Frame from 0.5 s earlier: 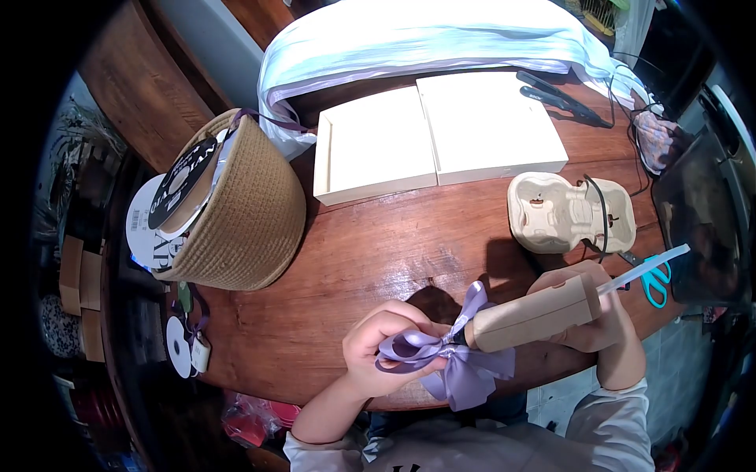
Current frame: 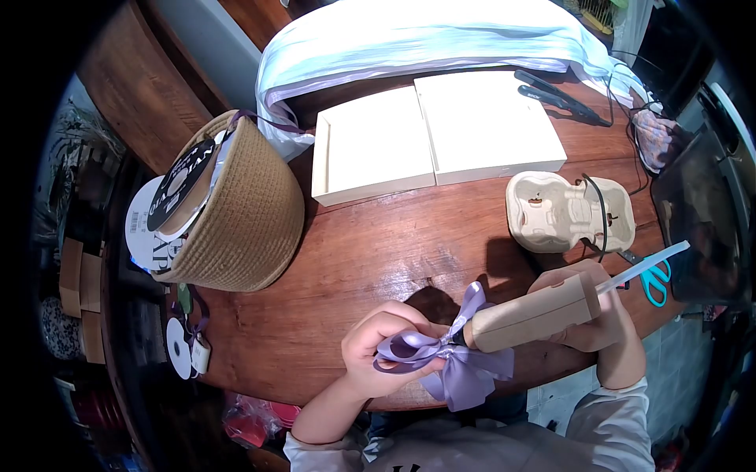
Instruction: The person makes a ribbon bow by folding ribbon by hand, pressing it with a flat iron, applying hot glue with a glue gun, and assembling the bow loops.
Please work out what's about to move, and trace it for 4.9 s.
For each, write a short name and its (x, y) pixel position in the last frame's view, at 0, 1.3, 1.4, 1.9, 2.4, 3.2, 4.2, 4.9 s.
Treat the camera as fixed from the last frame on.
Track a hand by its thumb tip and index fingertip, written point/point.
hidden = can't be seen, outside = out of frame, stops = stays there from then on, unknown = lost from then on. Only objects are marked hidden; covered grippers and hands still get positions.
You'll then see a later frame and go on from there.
cream hot glue gun: (537, 316) (600, 251) (651, 181) (582, 185) (605, 198) (555, 181) stops
molded cardboard cup tray: (568, 214) (568, 214) (568, 214) (568, 214) (584, 224) (581, 213) stops
left hand: (446, 362)/(424, 337) (443, 360)/(416, 338) (444, 361)/(417, 339) (435, 368)/(408, 344) (434, 367)/(407, 346) (432, 369)/(403, 347) (408, 351)/(432, 329) (406, 328)/(434, 325)
right hand: (533, 345)/(533, 302) (608, 268)/(615, 226) (642, 213)/(646, 187) (596, 203)/(591, 188) (616, 217)/(607, 190) (666, 229)/(661, 201) (477, 370)/(472, 359) (480, 345)/(472, 335)

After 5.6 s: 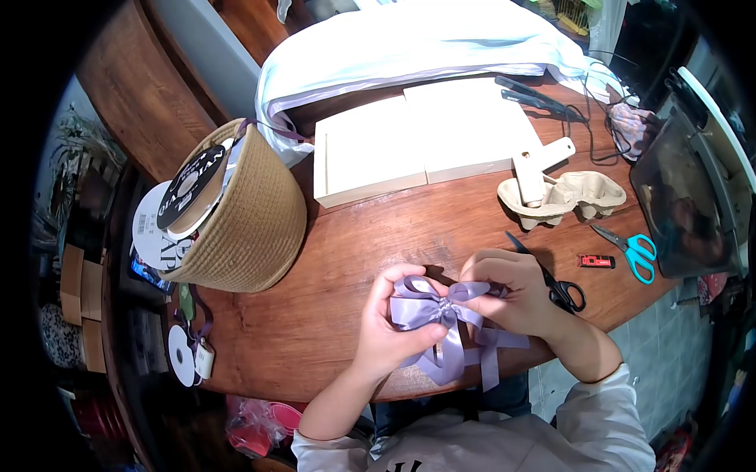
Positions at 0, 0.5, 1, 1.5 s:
left hand: (442, 326)/(422, 271) (444, 308)/(415, 263) (441, 311)/(406, 258) (439, 310)/(429, 288)
right hand: (470, 296)/(468, 287) (462, 293)/(459, 286) (453, 299)/(452, 289) (456, 294)/(456, 284)

